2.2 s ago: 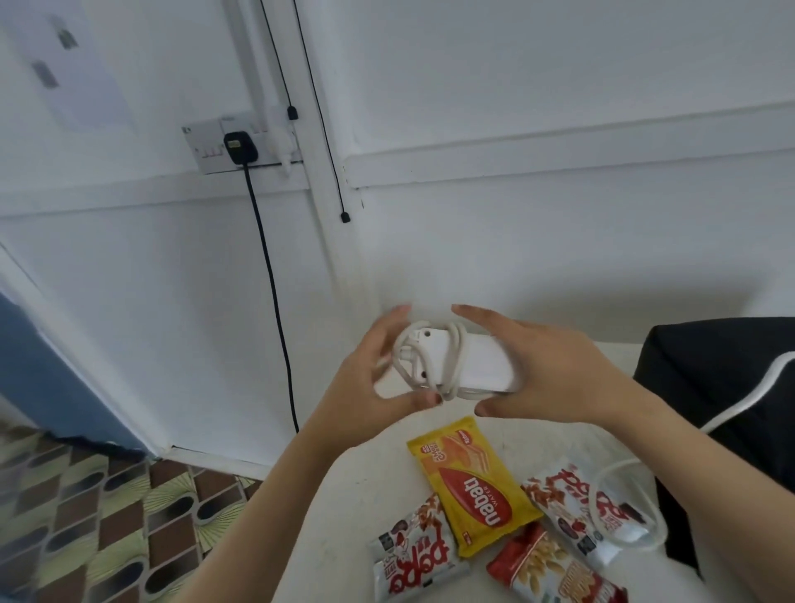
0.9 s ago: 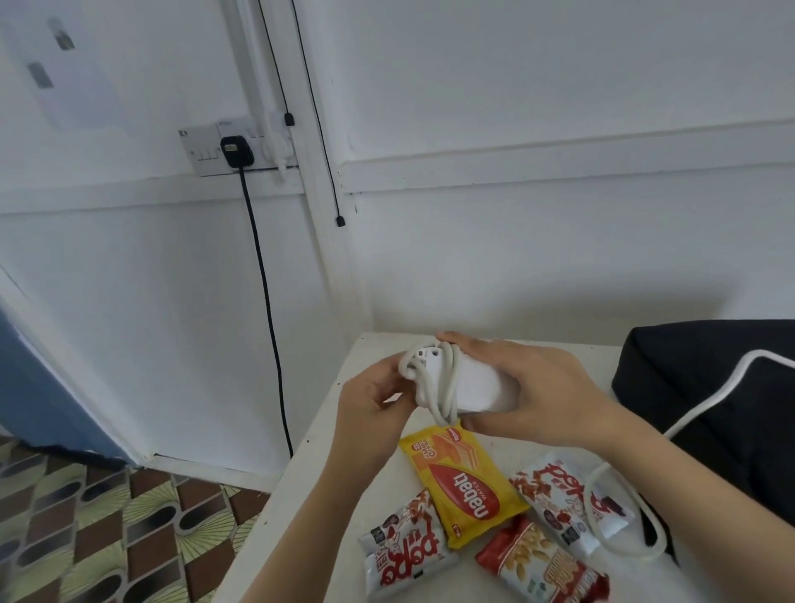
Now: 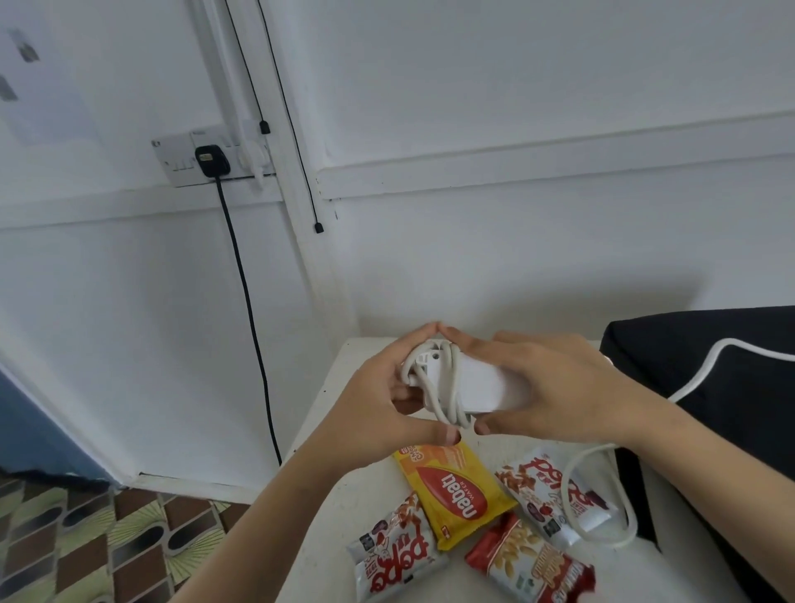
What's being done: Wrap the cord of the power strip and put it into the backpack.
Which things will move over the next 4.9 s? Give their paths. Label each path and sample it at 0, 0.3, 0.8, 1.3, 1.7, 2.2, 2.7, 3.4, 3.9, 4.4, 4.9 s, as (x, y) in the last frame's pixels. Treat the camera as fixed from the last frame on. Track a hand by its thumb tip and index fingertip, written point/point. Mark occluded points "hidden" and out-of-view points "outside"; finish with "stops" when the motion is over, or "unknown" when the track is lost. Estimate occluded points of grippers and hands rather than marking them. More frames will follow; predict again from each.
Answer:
white power strip with cord: (475, 383) (477, 390) (473, 401) (457, 386) (432, 333) (387, 320) (399, 342) (404, 359) (384, 361) (517, 409) (414, 305)
left hand: (457, 446)/(449, 328) (466, 455)/(460, 323) (456, 457)/(450, 373) (448, 442)/(431, 362) (420, 407)/(386, 338) (400, 374)/(351, 335) (407, 394)/(363, 347) (387, 405)/(363, 359) (361, 410)/(345, 357) (453, 443)/(484, 384) (397, 358)/(355, 298)
right hand: (463, 424)/(436, 317) (464, 431)/(448, 302) (455, 436)/(439, 307) (459, 397)/(447, 299) (553, 330)/(492, 325) (502, 383)/(504, 393) (481, 385)/(489, 395) (470, 413)/(503, 427) (506, 367)/(551, 377) (488, 284)/(518, 309) (492, 359)/(515, 406)

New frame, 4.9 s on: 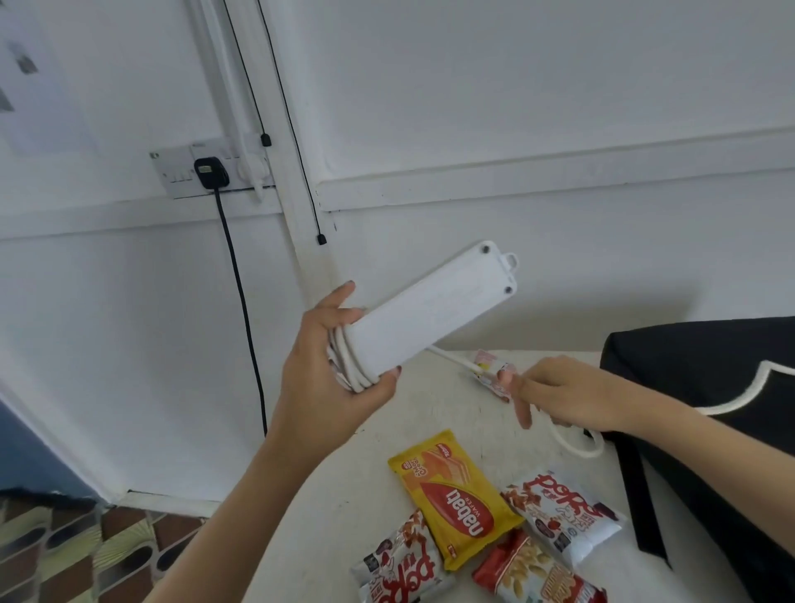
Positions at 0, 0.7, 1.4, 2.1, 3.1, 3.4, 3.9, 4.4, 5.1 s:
white power strip with cord: (420, 318) (356, 334) (428, 329) (536, 327) (742, 396) outside outside (740, 320) (678, 365)
left hand: (404, 372)/(362, 312) (367, 371)/(314, 343) (435, 389)/(385, 340) (573, 418)/(496, 345) (729, 503)/(645, 430) (746, 487)/(720, 420) outside outside/(791, 348) (700, 443)/(637, 380)
right hand: (499, 373)/(521, 420) (539, 360)/(591, 369) (614, 417)/(597, 384) (632, 404)/(631, 413) outside (779, 357)/(772, 361) outside outside/(717, 439) outside/(763, 501)

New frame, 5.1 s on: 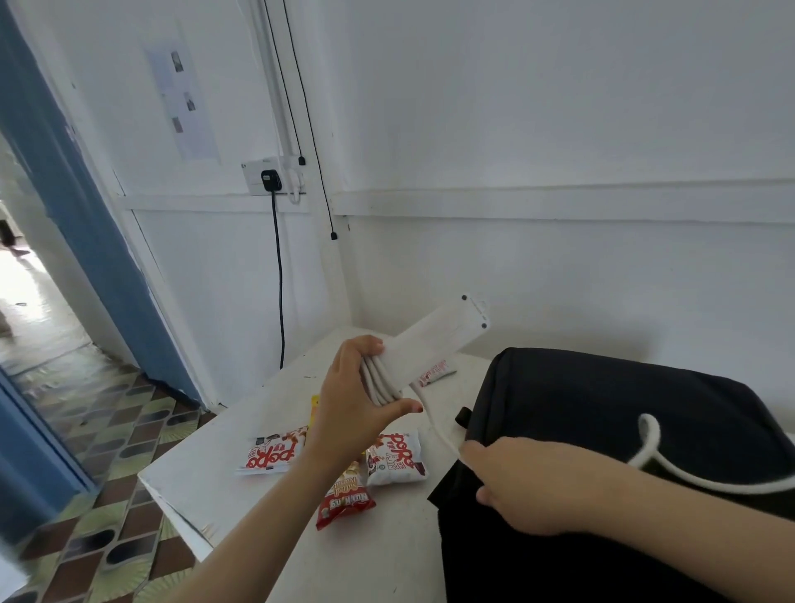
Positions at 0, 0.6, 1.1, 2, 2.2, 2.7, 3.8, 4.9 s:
white power strip with cord: (422, 348) (434, 349) (466, 360) (548, 399) (513, 356) (451, 319) (408, 360) (470, 350)
left hand: (425, 406)/(381, 348) (425, 399)/(390, 347) (438, 403)/(419, 353) (494, 434)/(484, 360) (480, 414)/(441, 344) (455, 381)/(404, 321) (395, 403)/(369, 348) (449, 395)/(416, 335)
right hand: (477, 493)/(463, 462) (425, 402)/(443, 402) (416, 406)/(413, 427) (496, 342)/(514, 376) (484, 393)/(506, 426) (516, 407)/(515, 400) (504, 407)/(540, 414) (482, 372)/(503, 397)

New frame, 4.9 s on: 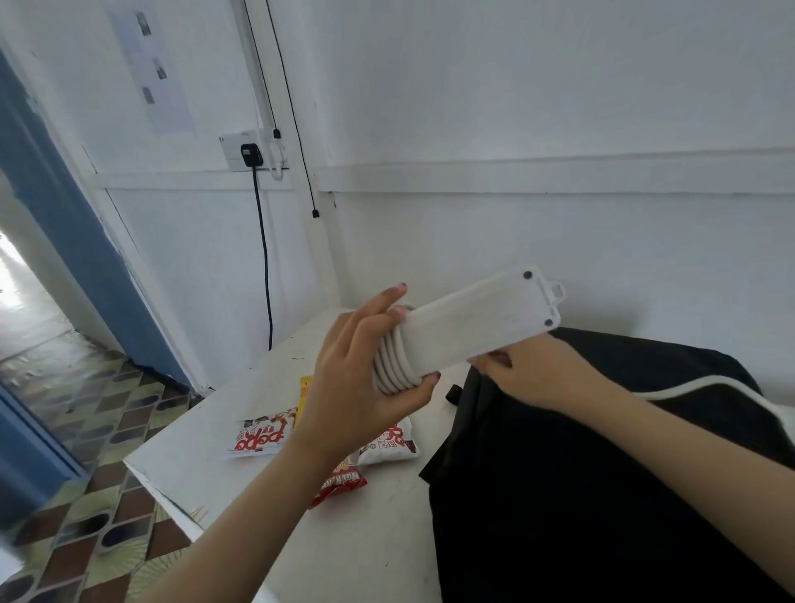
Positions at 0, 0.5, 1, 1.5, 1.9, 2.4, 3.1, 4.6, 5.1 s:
white power strip with cord: (460, 327) (390, 298) (411, 325) (392, 364) (460, 382) (433, 325) (440, 363) (493, 377) (407, 315)
left hand: (438, 373)/(404, 312) (398, 347)/(350, 289) (414, 367)/(373, 318) (376, 400)/(359, 348) (430, 404)/(430, 356) (425, 373)/(384, 324) (443, 418)/(401, 354) (470, 420)/(443, 349) (427, 367)/(376, 313)
right hand: (472, 349)/(493, 373) (494, 355)/(518, 366) (404, 415)/(452, 432) (439, 359)/(472, 371) (444, 313)/(460, 342) (440, 427)/(427, 384) (435, 414)/(463, 448) (511, 373)/(524, 395) (475, 419)/(450, 377)

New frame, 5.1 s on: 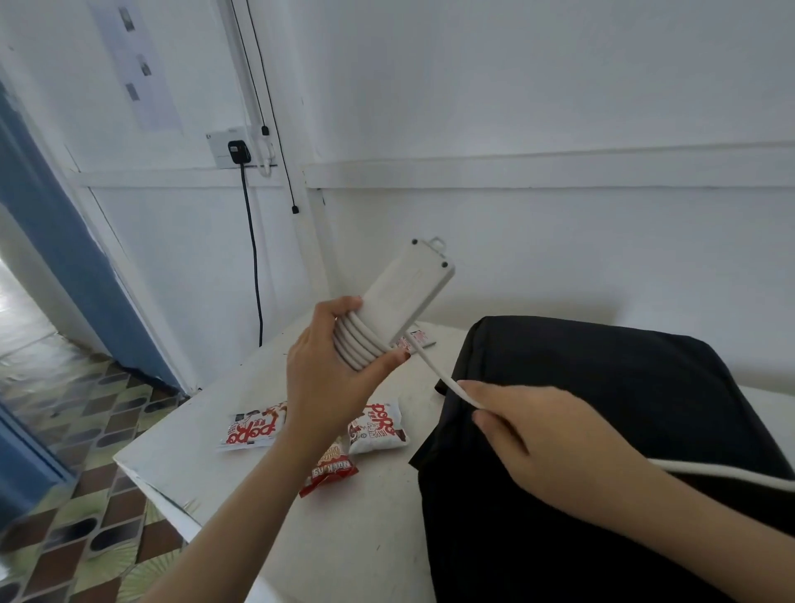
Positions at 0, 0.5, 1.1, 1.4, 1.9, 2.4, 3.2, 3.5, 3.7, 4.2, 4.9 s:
white power strip with cord: (394, 302) (442, 333) (413, 330) (473, 372) (487, 346) (452, 319) (450, 334) (452, 340) (466, 369) (508, 408) (444, 322)
left hand: (414, 352)/(364, 301) (454, 383)/(405, 327) (408, 369)/(372, 327) (450, 410)/(428, 332) (471, 373)/(444, 293) (454, 363)/(419, 294) (446, 374)/(410, 323) (457, 382)/(414, 330) (459, 407)/(430, 353) (492, 437)/(476, 358) (458, 360)/(414, 310)
right hand: (459, 400)/(436, 361) (443, 410)/(473, 436) (510, 408)/(571, 429) (500, 278)/(523, 290) (487, 294)/(505, 313) (481, 386)/(472, 335) (467, 414)/(463, 425) (440, 437)/(455, 449) (442, 438)/(458, 454) (488, 347)/(510, 334) (537, 380)/(517, 340)

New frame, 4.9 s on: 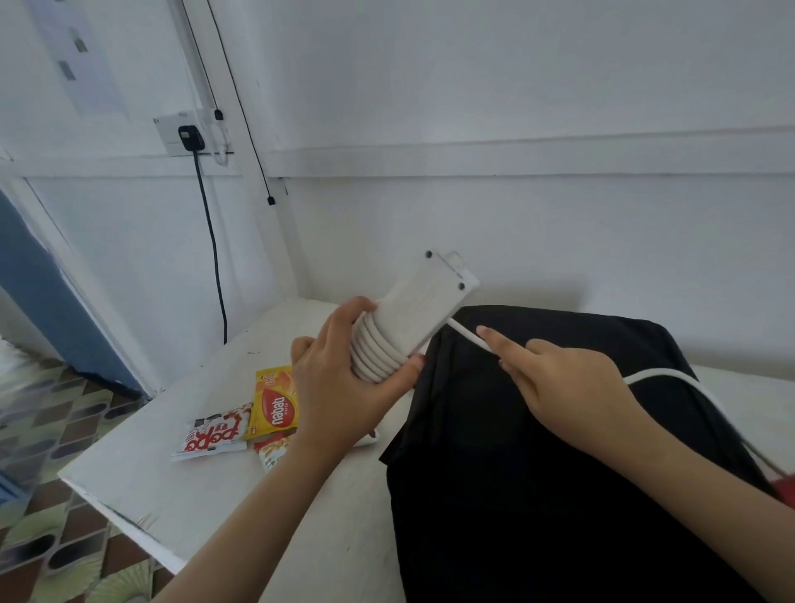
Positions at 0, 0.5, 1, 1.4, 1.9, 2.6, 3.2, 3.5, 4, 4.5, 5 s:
white power strip with cord: (407, 316) (405, 322) (416, 343) (354, 310) (312, 315) (399, 359) (402, 309) (344, 297) (354, 320) (354, 314) (371, 342)
left hand: (422, 355)/(376, 305) (418, 360)/(377, 308) (421, 378)/(384, 321) (376, 344)/(326, 303) (330, 345)/(286, 310) (398, 397)/(369, 315) (398, 351)/(345, 285) (360, 332)/(310, 286) (376, 364)/(331, 305) (369, 351)/(324, 304) (381, 380)/(341, 291)
right hand: (503, 371)/(483, 332) (457, 391)/(463, 408) (412, 416)/(439, 431) (426, 391)/(451, 392) (448, 426)/(460, 442) (426, 207)/(446, 231) (440, 280)/(461, 306) (394, 347)/(432, 372) (431, 382)/(425, 369) (405, 409)/(397, 388) (390, 318)/(406, 318)

